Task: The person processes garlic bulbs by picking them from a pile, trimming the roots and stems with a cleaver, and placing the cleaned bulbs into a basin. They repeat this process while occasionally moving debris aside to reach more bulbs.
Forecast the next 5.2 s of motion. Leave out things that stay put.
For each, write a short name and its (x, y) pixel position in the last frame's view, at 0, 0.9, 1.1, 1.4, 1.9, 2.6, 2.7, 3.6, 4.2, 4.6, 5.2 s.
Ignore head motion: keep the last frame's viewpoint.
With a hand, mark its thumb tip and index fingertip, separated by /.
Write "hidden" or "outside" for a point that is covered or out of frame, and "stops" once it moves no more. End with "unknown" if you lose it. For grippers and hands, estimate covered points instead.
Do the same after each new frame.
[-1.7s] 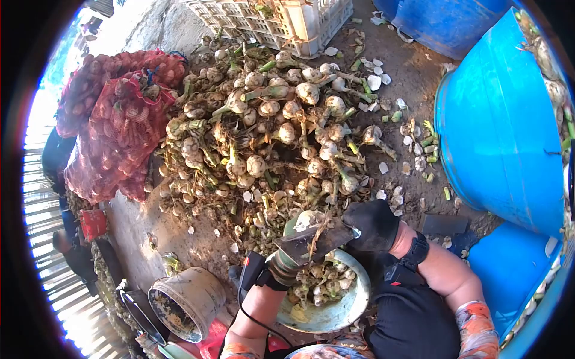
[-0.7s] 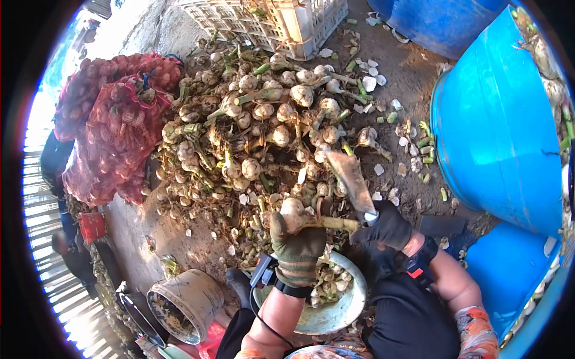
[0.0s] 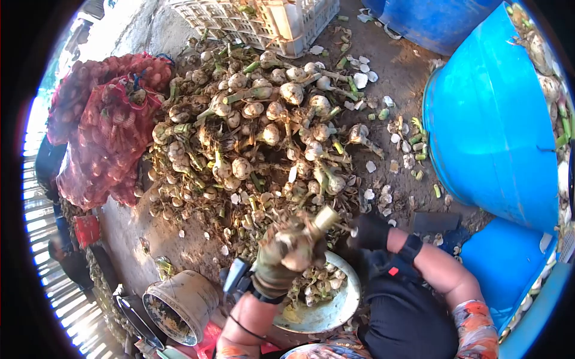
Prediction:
cleaver: (346, 232) (338, 200) (311, 218) (303, 242) (345, 203) (332, 191) (336, 218) (360, 197) (351, 200) (306, 227) (303, 242)
garlic bulb with long stem: (296, 251) (301, 267) (301, 267) (301, 267) hidden hidden hidden hidden hidden hidden hidden
garlic bulb: (241, 168) (249, 194) (278, 207) (303, 221) (312, 239) (301, 218) (290, 220) (306, 267) stops
large garlic bulb: hidden hidden hidden hidden hidden hidden hidden hidden (274, 195) (296, 206) (306, 219)
left hand: (276, 245)/(311, 232) (251, 195)/(262, 192) (269, 201)/(285, 196) (280, 207)/(311, 209) (296, 221)/(321, 223) (290, 218)/(296, 201) (289, 222)/(298, 206) (285, 197)/(271, 174) (268, 196)/(271, 183) (264, 205)/(294, 195) (320, 228)/(325, 218)
right hand: (348, 242)/(354, 231) (351, 216)/(354, 209) (341, 223)/(346, 216) (340, 240)/(341, 229) (365, 217)/(366, 210) (346, 220)/(347, 213) (347, 228)/(347, 220) (363, 220)/(363, 208) (358, 220)/(359, 210) (340, 228)/(345, 221) (341, 239)/(345, 227)

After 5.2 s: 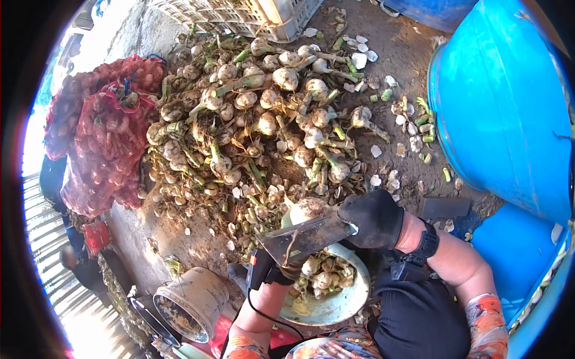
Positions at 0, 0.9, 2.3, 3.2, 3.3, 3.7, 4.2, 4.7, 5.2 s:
cleaver: (304, 239) (354, 178) (354, 207) (331, 200) (319, 212) (312, 231) (360, 169) (359, 156) (353, 187)
large garlic bulb: (307, 212) (291, 221) (322, 256) (329, 280) (329, 280) (329, 280) (329, 280) (329, 280) hidden
garlic bulb: (304, 157) (304, 157) (304, 157) (299, 180) (304, 189) (314, 208) (309, 194) (313, 222) (322, 280)
left hand: (323, 221)/(328, 209) (270, 222)/(297, 204) (315, 247)/(324, 233) (290, 175)/(300, 164) (281, 183)/(304, 174) (306, 220)/(325, 211) (271, 197)/(319, 184) (321, 226)/(321, 213) (308, 213)/(315, 218)
right hand: (344, 234)/(348, 221) (365, 203)/(367, 192) (371, 218)/(373, 211) (365, 211)/(368, 205) (357, 215)/(361, 208) (349, 226)/(360, 218) (365, 210)/(368, 197) (365, 207)/(369, 191) (368, 217)/(371, 212)

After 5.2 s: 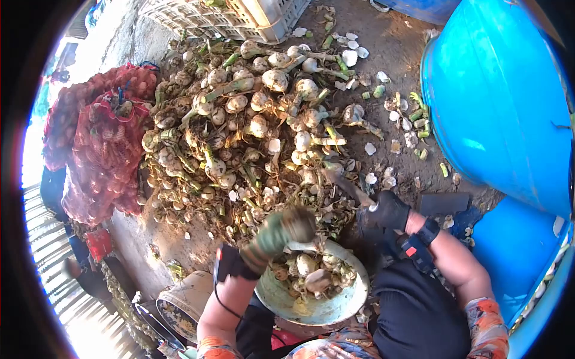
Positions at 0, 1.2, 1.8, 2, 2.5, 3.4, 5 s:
cleaver: (347, 187) (334, 189) (355, 161) (356, 154) (355, 158) (361, 155) (360, 182)
garlic bulb with thin stem: hidden (333, 232) (306, 213) (304, 213) (322, 269) stops
garlic bulb: hidden hidden hidden hidden hidden (291, 156) (309, 227)
left hand: (301, 215)/(309, 219) (339, 243)/(341, 221) (308, 199)/(328, 203) (322, 209)/(325, 210) (305, 169)/(299, 173) (264, 143)/(262, 146) (293, 207)/(319, 211)
right hand: (364, 216)/(366, 211) (362, 203)/(363, 196) (362, 214)/(361, 201) (365, 199)/(368, 190) (368, 200)/(370, 189) (370, 196)/(369, 181) (375, 197)/(376, 188)

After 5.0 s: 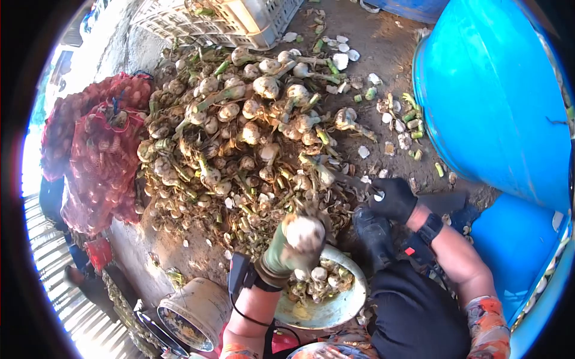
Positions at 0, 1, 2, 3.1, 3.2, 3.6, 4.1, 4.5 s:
cleaver: (354, 186) (347, 196) (322, 204) (333, 193) (311, 221) (323, 183) (338, 182) (340, 174)
garlic bulb: (304, 233) (312, 282) hidden hidden hidden hidden hidden hidden
garlic bulb with green stem: (325, 176) (325, 176) (288, 203) (290, 209) (276, 194) (279, 205) (335, 277) (335, 277)
left hand: (287, 214)/(313, 216) (311, 262)/(316, 247) (273, 182)/(316, 195) (270, 210)/(302, 203) (247, 195)/(283, 194) (262, 206)/(275, 192) (296, 236)/(290, 215) (296, 173)/(282, 160)
right hand: (369, 200)/(369, 192) (363, 228)/(367, 219) (351, 218)/(353, 208) (358, 217)/(361, 209) (354, 235)/(356, 227) (343, 213)/(351, 209) (357, 214)/(357, 203) (359, 207)/(357, 195)

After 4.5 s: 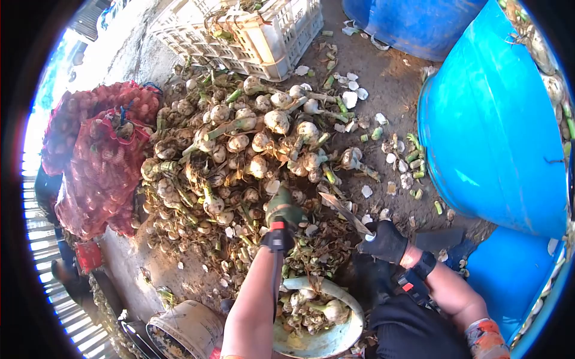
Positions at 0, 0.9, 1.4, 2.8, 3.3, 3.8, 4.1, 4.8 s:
cleaver: (345, 214) (301, 269) (358, 227) (338, 222) (341, 240) (316, 248) (323, 240) (335, 222)
garlic bulb: (295, 197) (311, 242) (310, 254) hidden hidden hidden hidden hidden
small garlic bulb: hidden hidden hidden hidden (296, 237) (302, 247) (279, 207) (191, 262)
left hand: (301, 209)/(287, 195) (284, 256)/(293, 243) (285, 257)/(313, 243) (301, 236)/(294, 222) (312, 241)/(304, 228) (300, 236)/(307, 236) (280, 216)/(274, 204) (204, 262)/(198, 251)
right hand: (362, 246)/(360, 234) (347, 260)/(347, 252) (360, 247)/(365, 236) (354, 258)/(354, 248) (353, 259)/(352, 248) (347, 260)/(351, 252) (353, 256)/(357, 249) (359, 247)/(359, 236)

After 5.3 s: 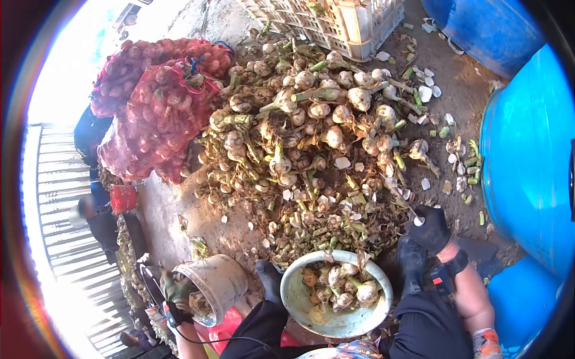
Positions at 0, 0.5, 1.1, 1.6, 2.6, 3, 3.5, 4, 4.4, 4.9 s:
cleaver: (402, 200) (402, 206) (400, 200) (406, 202) hidden hidden (350, 243) (369, 214) (387, 205) (392, 195)
white garlic bulb with green stem: (280, 164) (286, 163) (363, 190) stops
garlic bulb with dry stem: hidden hidden hidden hidden hidden hidden (336, 216) (368, 264) (389, 240) (372, 236)
left hand: (186, 278)/(170, 271) (279, 163)/(282, 159) (326, 173)/(321, 157) (317, 186)/(315, 172) (289, 184)/(269, 184) (283, 184)/(281, 184) (313, 205)/(342, 206) (370, 278)/(384, 246) (392, 246)/(389, 239) (379, 225)/(380, 218)
right hand: (409, 224)/(411, 213) (409, 227)/(413, 219) (408, 222)/(412, 212) (412, 225)/(415, 215) (415, 219)/(418, 208) (420, 221)/(423, 210) (385, 245)/(384, 236) (402, 230)/(405, 224) (393, 246)/(398, 226) (394, 234)/(398, 219)

